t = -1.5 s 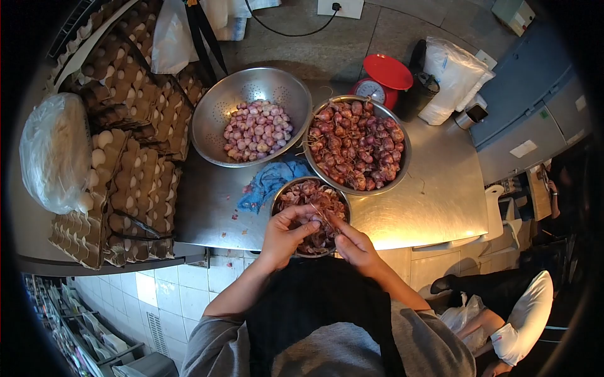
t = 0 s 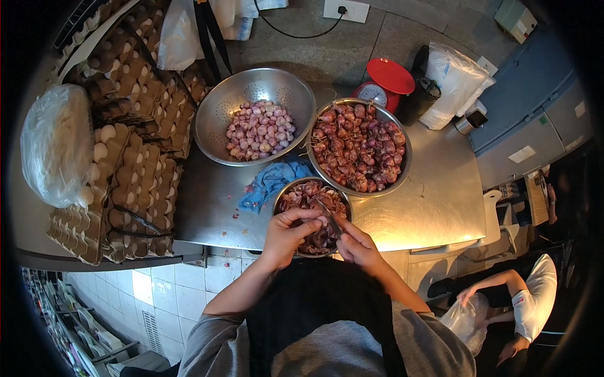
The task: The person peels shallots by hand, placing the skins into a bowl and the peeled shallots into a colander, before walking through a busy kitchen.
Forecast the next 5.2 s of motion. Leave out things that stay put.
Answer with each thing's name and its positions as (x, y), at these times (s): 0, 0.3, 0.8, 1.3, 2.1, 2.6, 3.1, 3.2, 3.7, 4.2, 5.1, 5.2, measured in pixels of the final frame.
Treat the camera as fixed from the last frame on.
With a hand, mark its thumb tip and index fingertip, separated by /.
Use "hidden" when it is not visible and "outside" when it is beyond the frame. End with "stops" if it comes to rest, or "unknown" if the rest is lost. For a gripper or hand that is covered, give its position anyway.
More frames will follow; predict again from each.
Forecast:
small paring knife: (330, 217) (334, 218) (334, 216) (346, 209) (336, 222) (335, 223) (332, 216) (333, 217) (327, 217) (336, 207) (327, 213) (324, 215)
left hand: (318, 224)/(320, 214) (319, 220)/(317, 205) (318, 218)/(321, 206) (318, 215)/(323, 206) (328, 231)/(326, 209) (328, 232)/(325, 212) (325, 223)/(318, 205) (326, 222)/(311, 199) (327, 225)/(304, 192) (326, 219)/(305, 193) (329, 225)/(309, 199) (328, 226)/(309, 199)
right hand: (344, 235)/(331, 219) (346, 232)/(332, 219) (346, 230)/(334, 215) (353, 223)/(347, 206) (348, 241)/(338, 227) (347, 244)/(337, 226) (347, 239)/(335, 222) (344, 239)/(338, 217) (342, 237)/(338, 215) (348, 230)/(341, 210) (341, 235)/(335, 215) (340, 237)/(336, 215)

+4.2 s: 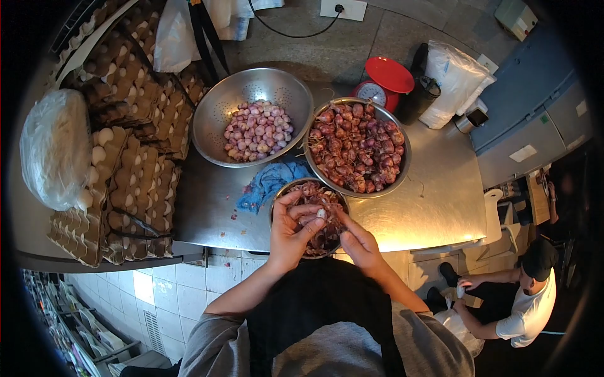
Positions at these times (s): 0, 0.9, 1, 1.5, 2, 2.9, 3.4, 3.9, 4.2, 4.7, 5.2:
small paring knife: (332, 209) (323, 215) (321, 217) (335, 210) (330, 217) (344, 214) (324, 213) (323, 204) (324, 205) (313, 224) (305, 212)
small shallot: hidden hidden hidden hidden hidden (357, 157) (313, 204) (319, 221) (301, 212) (303, 212) (303, 217)
left hand: (322, 222)/(301, 194) (326, 227)/(305, 201) (324, 228)/(305, 201) (315, 223)/(306, 203) (318, 146)/(315, 131) (357, 166)/(362, 152) (313, 207)/(314, 196) (322, 229)/(315, 213) (296, 218)/(297, 200) (295, 213)/(299, 204) (305, 223)/(302, 213)
right hand: (344, 232)/(337, 211) (337, 237)/(331, 217) (336, 239)/(332, 216) (343, 231)/(336, 211) (339, 237)/(330, 223) (356, 239)/(347, 219) (336, 237)/(334, 215) (333, 224)/(323, 209) (331, 223)/(328, 199) (325, 240)/(320, 215) (319, 232)/(316, 212)

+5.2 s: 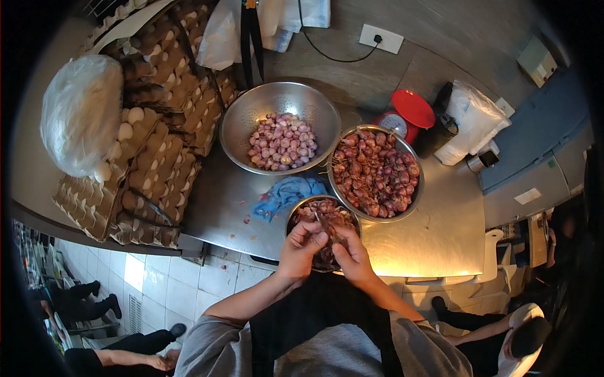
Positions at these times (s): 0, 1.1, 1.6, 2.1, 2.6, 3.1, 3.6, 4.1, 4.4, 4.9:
small paring knife: (324, 226) (334, 233) (310, 247) (280, 261) (217, 242) (195, 220) (184, 235) (151, 292) (137, 316) hidden
left hand: (323, 236)/(322, 227) (357, 179)/(353, 166) (351, 183)/(353, 167) (173, 296)/(167, 286) (114, 284)/(105, 283) (102, 250)/(90, 247) (163, 298)/(157, 293) outside/(281, 375) (255, 370)/(256, 368) (207, 364)/(206, 362)
right hand: (334, 246)/(333, 228) (346, 252)/(338, 222) (345, 239)/(328, 219) (269, 261)/(267, 253) (204, 239)/(208, 238) (188, 209)/(192, 212) (174, 236)/(178, 232) (154, 298)/(154, 295) (134, 320)/(134, 317) (125, 332)/(124, 328)

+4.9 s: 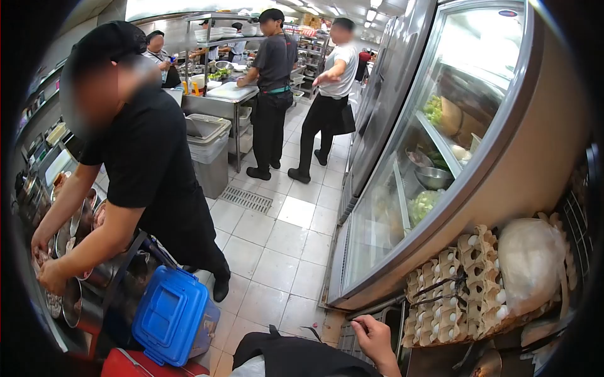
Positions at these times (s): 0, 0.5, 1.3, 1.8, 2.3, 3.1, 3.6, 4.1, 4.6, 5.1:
left hand: (239, 334)/(239, 330) (243, 288)/(239, 283) (251, 246)/(245, 245) (281, 185)/(277, 186) (282, 157)/(277, 157) (299, 130)/(296, 132) (321, 109)/(318, 111) (319, 103)/(316, 104) (333, 90)/(331, 90) (331, 89)/(328, 90)
right hand: (355, 324)/(358, 323) (344, 263)/(350, 266) (350, 206)/(351, 207) (327, 170)/(325, 168) (347, 162)/(347, 165) (353, 138)/(354, 140) (356, 118)/(357, 120) (357, 108)/(358, 110) (358, 102)/(359, 105) (356, 90)/(356, 91)

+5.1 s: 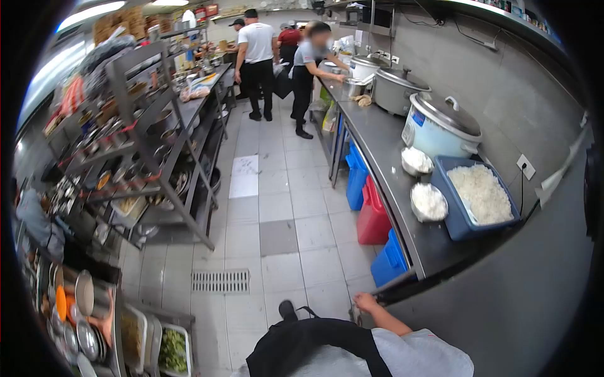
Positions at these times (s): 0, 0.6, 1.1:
left hand: (256, 367)/(248, 365) (244, 191)/(240, 190) (231, 191)/(227, 194)
right hand: (353, 302)/(355, 303) (345, 240)/(347, 244) (306, 146)/(308, 147)

